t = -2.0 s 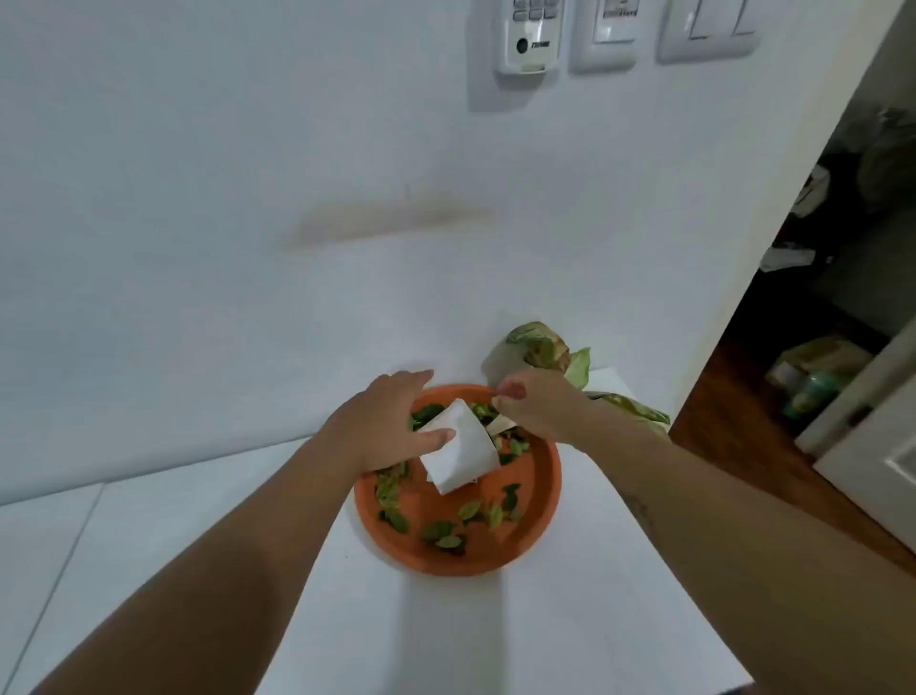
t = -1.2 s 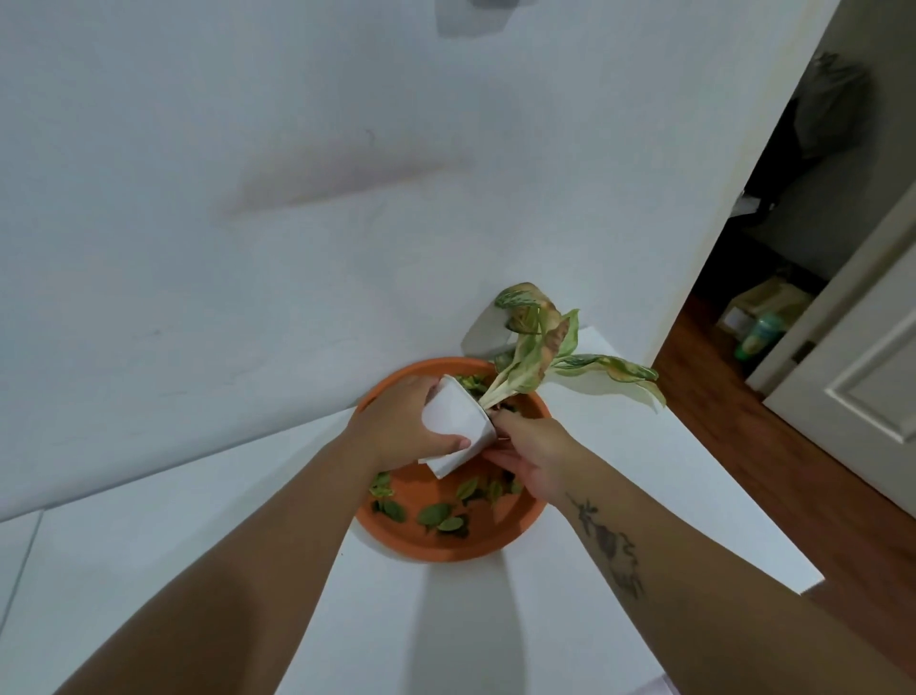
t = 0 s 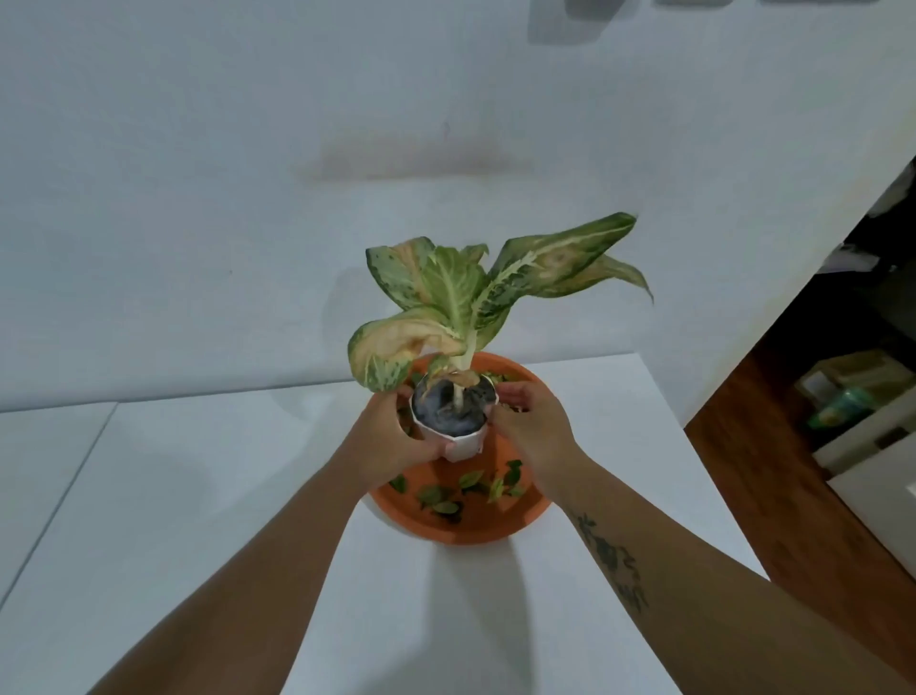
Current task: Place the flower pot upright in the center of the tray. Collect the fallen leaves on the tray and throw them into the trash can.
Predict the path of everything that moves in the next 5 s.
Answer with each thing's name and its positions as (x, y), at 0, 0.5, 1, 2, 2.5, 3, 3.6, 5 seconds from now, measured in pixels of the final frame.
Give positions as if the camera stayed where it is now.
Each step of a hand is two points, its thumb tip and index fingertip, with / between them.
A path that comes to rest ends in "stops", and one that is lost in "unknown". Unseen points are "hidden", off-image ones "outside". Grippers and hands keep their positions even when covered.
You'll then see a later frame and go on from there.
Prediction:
bunch of dark green leaves: hidden hidden (460, 499) (458, 495) (463, 492) (461, 489) (456, 458) (570, 444)
bunch of light green leaves: hidden hidden (495, 490) (488, 496) (487, 493) (491, 483) (491, 455) (656, 433)
left hand: (455, 448)/(434, 391) (439, 464)/(421, 415) (456, 480)/(444, 450) (461, 520)/(464, 458) (463, 519)/(467, 461) (453, 500)/(458, 484) (446, 471)/(444, 458) (607, 467)/(612, 462)
right hand: (487, 404)/(492, 390) (505, 435)/(488, 411) (499, 455)/(490, 425) (490, 511)/(483, 457) (489, 507)/(477, 456) (494, 489)/(475, 482) (497, 471)/(495, 470) (664, 452)/(661, 446)

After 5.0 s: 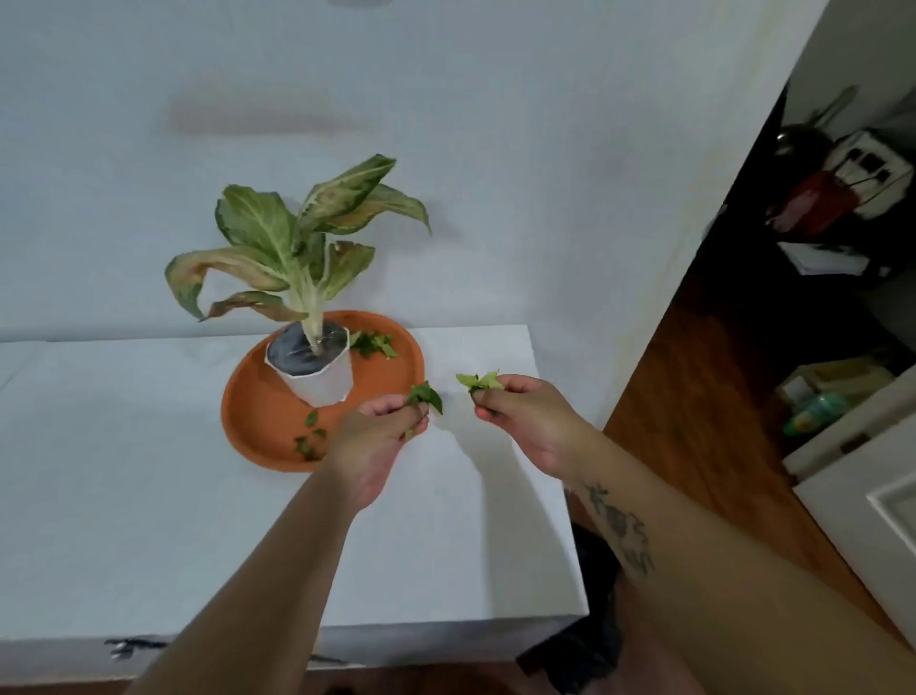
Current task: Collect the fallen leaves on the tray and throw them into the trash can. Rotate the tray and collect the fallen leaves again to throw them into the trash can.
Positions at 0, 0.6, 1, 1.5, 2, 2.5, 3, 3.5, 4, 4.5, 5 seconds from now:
bunch of dark green leaves: (425, 397) (613, 416) (625, 452) (598, 519) (561, 575) (566, 572) (566, 572) (566, 572) hidden hidden hidden
bunch of light green leaves: (479, 383) (685, 422) (683, 460) (640, 518) (609, 568) (604, 566) (579, 599) (579, 599) hidden hidden hidden
left hand: (426, 410)/(430, 405) (648, 426)/(647, 421) (660, 458)/(657, 452) (624, 518)/(618, 513) (581, 574)/(576, 571) (586, 567)/(585, 565) (615, 474)/(619, 475) (581, 379)/(576, 380) (334, 387)/(333, 391) (243, 421)/(232, 403) (237, 383)/(232, 354)
right hand: (475, 397)/(475, 392) (690, 436)/(689, 429) (688, 469)/(690, 463) (645, 525)/(647, 519) (611, 571)/(614, 564) (616, 559)/(613, 551) (663, 468)/(659, 466) (643, 376)/(639, 372) (423, 392)/(414, 390) (254, 459)/(271, 430) (299, 452)/(311, 421)

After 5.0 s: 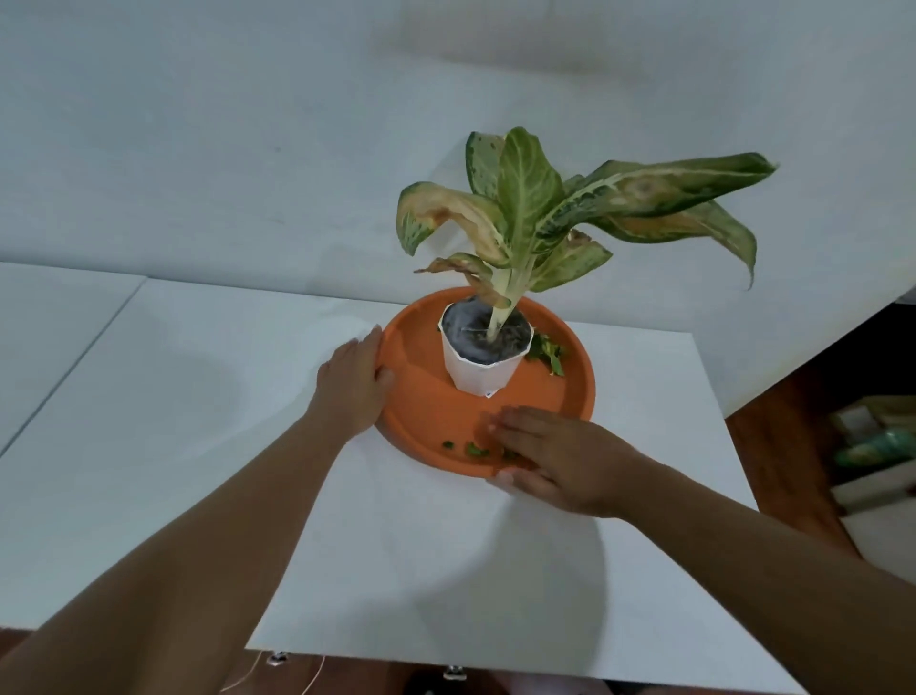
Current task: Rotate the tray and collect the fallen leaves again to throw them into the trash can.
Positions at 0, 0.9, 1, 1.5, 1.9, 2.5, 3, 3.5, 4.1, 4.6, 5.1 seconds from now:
white pot with leafy plant: (485, 345) (485, 345) (485, 345) (485, 345) (485, 345) (490, 368) (463, 348) stops
round orange tray: (485, 384) (484, 389) (483, 390) (469, 387) (467, 387) stops
bunch of mixed green leaves: (547, 353) (547, 353) (547, 353) (547, 353) (547, 353) (547, 353) (547, 353) (547, 353) (477, 451) (469, 446) (461, 442)
left hand: (385, 363)/(372, 326) (395, 393)/(370, 351) (389, 413)/(368, 363) (380, 341)/(370, 308) (377, 400)/(364, 363) (487, 379)/(454, 324) (492, 366)/(420, 328) (381, 422)/(364, 374) (379, 423)/(366, 386) (352, 415)/(352, 373) (439, 447)/(420, 398)
right hand: (503, 469)/(485, 423) (459, 486)/(442, 443) (461, 482)/(442, 444) (496, 484)/(474, 428) (502, 483)/(487, 434) (499, 481)/(491, 443) (457, 494)/(461, 463) (496, 372)/(494, 344) (487, 399)/(501, 377) (403, 457)/(396, 429) (495, 444)/(483, 395)

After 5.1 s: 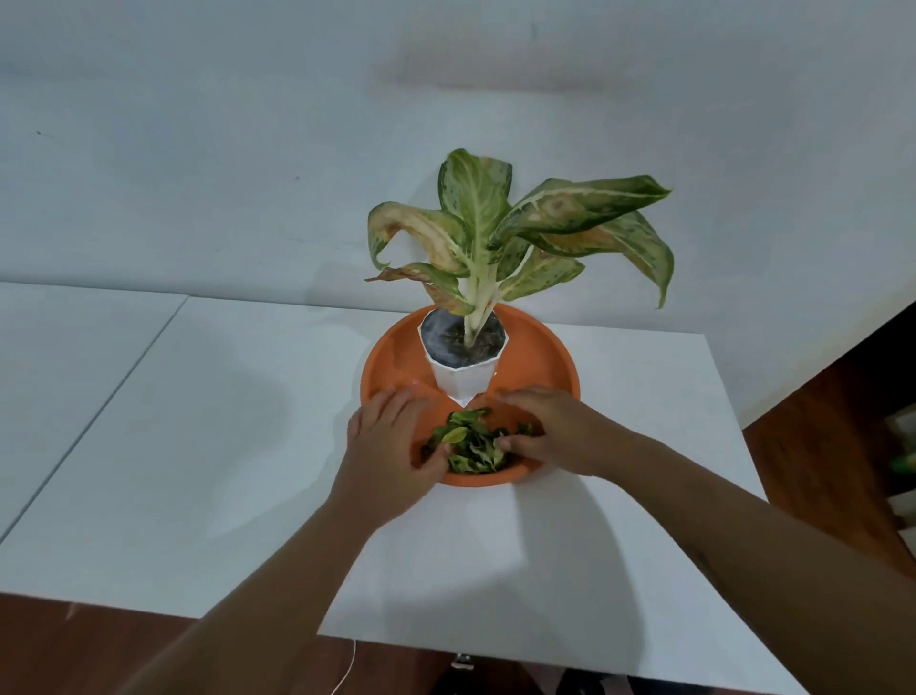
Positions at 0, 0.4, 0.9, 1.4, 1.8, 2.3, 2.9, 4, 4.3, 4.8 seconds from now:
bunch of mixed green leaves: (467, 441) (474, 437) (476, 416) (453, 403) (451, 429) (445, 414) (443, 398) (483, 410) (611, 427) outside
small bunch of green leaves: hidden hidden (500, 415) (492, 398) (482, 426) (479, 409) (493, 383) (546, 391) (682, 409) outside
left hand: (445, 447)/(429, 401) (475, 465)/(467, 407) (447, 424)/(458, 412) (436, 409)/(441, 395) (456, 451)/(456, 404) (431, 409)/(441, 399) (440, 391)/(443, 383) (477, 416)/(483, 404) (592, 431)/(594, 414) (910, 520)/(893, 501)
right hand: (499, 444)/(488, 397) (494, 463)/(473, 407) (509, 417)/(494, 413) (513, 402)/(502, 390) (470, 448)/(466, 404) (496, 406)/(493, 402) (503, 389)/(503, 383) (548, 400)/(542, 390) (679, 416)/(667, 407) outside

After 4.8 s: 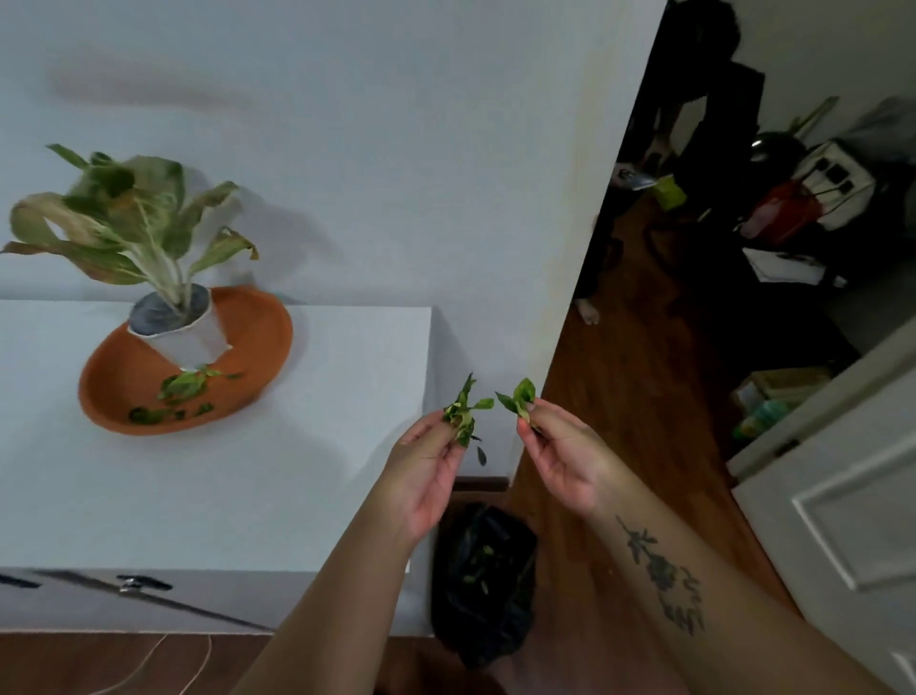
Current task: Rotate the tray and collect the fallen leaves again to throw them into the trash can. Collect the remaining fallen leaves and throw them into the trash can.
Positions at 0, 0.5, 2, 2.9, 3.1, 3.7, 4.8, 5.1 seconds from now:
bunch of mixed green leaves: (464, 411) (511, 470) (498, 530) hidden hidden hidden hidden hidden
small bunch of green leaves: (518, 398) (554, 456) (513, 546) hidden hidden hidden hidden hidden
few green leaf scraps: (178, 391) (178, 391) (178, 391) (178, 391) hidden hidden hidden (217, 416)
left hand: (461, 420)/(464, 410) (508, 480)/(506, 474) (483, 519)/(485, 517) (272, 374)/(276, 373) (170, 363)/(176, 363) (86, 381)/(102, 356) (86, 375)/(114, 360) (84, 376)/(115, 360)
right hand: (523, 406)/(519, 399) (557, 462)/(556, 458) (524, 505)/(523, 506) (357, 336)/(354, 335) (257, 336)/(253, 334) (85, 420)/(112, 397) (134, 418)/(153, 398) (174, 388)/(203, 357)

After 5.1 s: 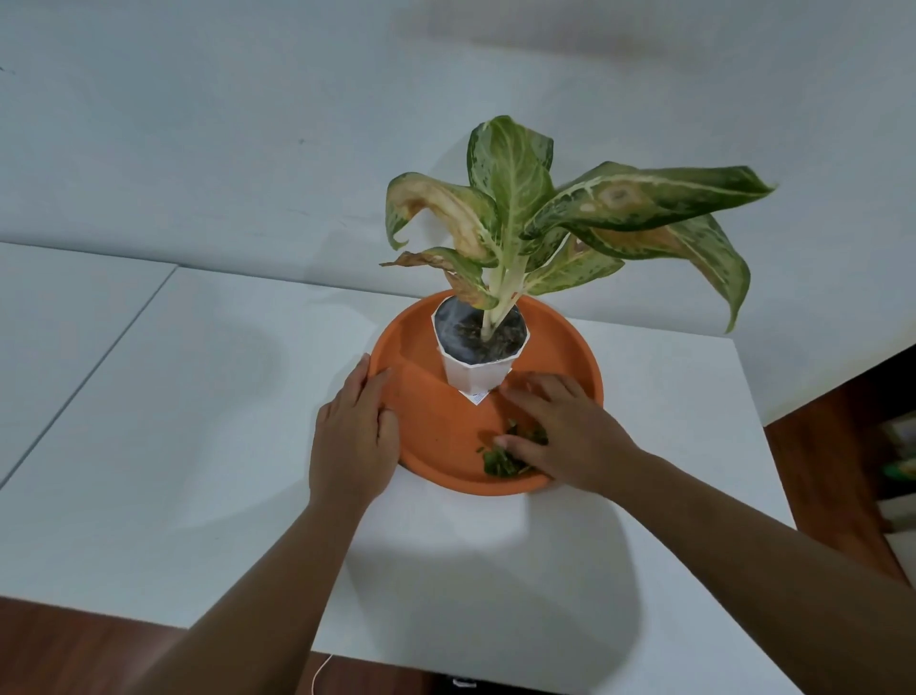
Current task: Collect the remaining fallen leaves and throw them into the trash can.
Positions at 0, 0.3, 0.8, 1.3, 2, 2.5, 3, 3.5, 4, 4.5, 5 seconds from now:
few green leaf scraps: (504, 459) (505, 451) (506, 455) (514, 452) (495, 430) (490, 444) (482, 411) (472, 441) (487, 445) (478, 400) (669, 428)
few pale leaf scraps: hidden hidden hidden hidden (515, 428) (517, 441) (515, 415) (491, 442) (525, 410) (543, 398) (688, 427)
left hand: (384, 405)/(387, 376) (385, 404)/(386, 375) (400, 395)/(384, 369) (512, 470)/(507, 406) (494, 433)/(505, 432) (495, 459)/(491, 434) (472, 421)/(482, 411) (458, 444)/(466, 438) (484, 450)/(473, 452) (483, 410)/(472, 405) (642, 435)/(626, 435)
right hand: (498, 437)/(501, 389) (484, 469)/(478, 422) (494, 463)/(491, 413) (523, 465)/(505, 418) (523, 437)/(523, 432) (508, 454)/(498, 431) (515, 421)/(514, 419) (488, 435)/(482, 435) (524, 410)/(527, 421) (537, 399)/(533, 403) (684, 430)/(678, 440)

